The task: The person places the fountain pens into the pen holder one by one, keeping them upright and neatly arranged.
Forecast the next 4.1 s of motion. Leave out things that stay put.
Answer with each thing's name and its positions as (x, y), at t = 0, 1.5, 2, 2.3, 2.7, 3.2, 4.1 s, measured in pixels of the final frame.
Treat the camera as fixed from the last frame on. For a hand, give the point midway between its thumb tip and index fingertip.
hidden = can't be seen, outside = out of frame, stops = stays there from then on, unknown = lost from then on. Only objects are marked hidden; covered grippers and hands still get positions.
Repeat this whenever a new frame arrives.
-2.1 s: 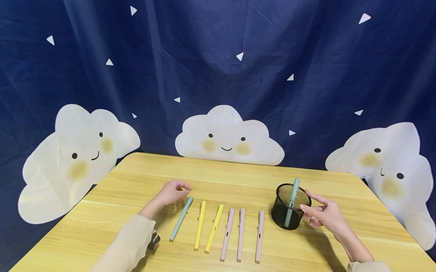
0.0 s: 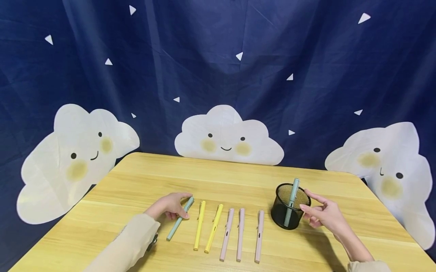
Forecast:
teal fountain pen: (181, 218) (182, 211) (187, 207) (190, 203) (193, 201) (199, 196) (213, 195)
left hand: (189, 207) (189, 198) (193, 193) (196, 190) (198, 187) (202, 182) (217, 180)

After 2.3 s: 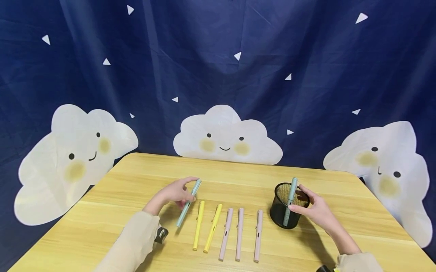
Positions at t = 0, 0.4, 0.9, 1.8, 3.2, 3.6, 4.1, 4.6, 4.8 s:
teal fountain pen: (189, 203) (192, 201) (198, 196) (212, 195) (226, 195) (231, 193) (237, 190) (243, 187) (247, 184)
left hand: (195, 190) (197, 187) (201, 182) (216, 180) (231, 178) (235, 178) (240, 175) (245, 171) (249, 168)

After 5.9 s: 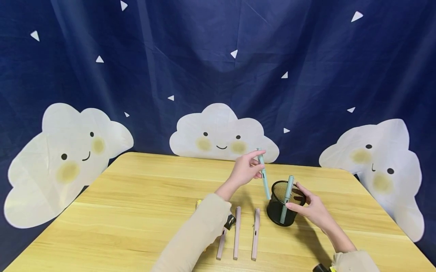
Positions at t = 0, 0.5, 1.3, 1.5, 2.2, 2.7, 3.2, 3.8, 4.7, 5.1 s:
teal fountain pen: (264, 175) (270, 174) (278, 175) (282, 175) (288, 174) (291, 178) (291, 179) (291, 179) (287, 181) (286, 189)
left hand: (266, 159) (271, 158) (278, 158) (281, 158) (287, 158) (291, 162) (292, 164) (292, 164) (289, 167) (290, 172)

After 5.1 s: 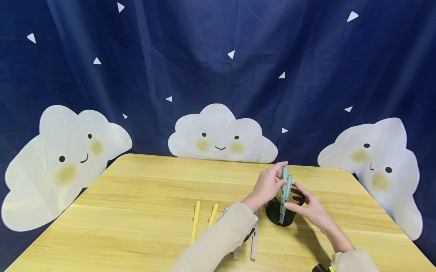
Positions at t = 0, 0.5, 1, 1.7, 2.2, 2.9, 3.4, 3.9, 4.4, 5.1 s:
teal fountain pen: (284, 189) (281, 192) (279, 195) (278, 197) stops
left hand: (288, 172) (287, 175) (285, 179) (284, 179) (283, 179) (282, 178) (280, 177) (277, 178) (272, 181) (264, 184)

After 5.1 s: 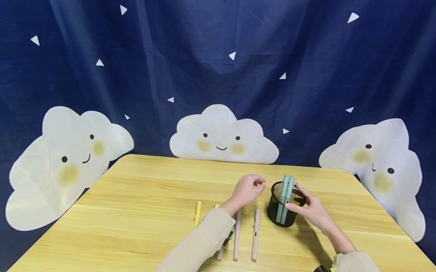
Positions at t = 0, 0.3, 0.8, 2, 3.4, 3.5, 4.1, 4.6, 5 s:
left hand: (265, 184) (263, 185) (260, 185) (251, 184) (235, 185) (234, 186) (227, 187) (222, 187) (218, 188)

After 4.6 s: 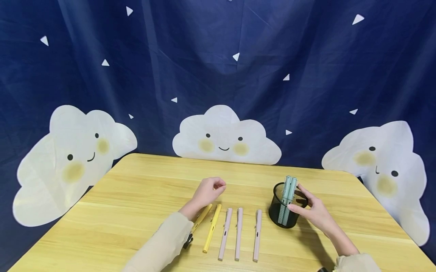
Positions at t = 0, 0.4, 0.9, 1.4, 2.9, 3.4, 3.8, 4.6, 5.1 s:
yellow fountain pen: (199, 222) (197, 223) (196, 224) (196, 224) (196, 224) (196, 222) (197, 219) (199, 212) (204, 210)
left hand: (225, 187) (220, 188) (216, 195) (211, 201) (207, 214) (208, 213) (208, 209) (209, 199) (214, 197)

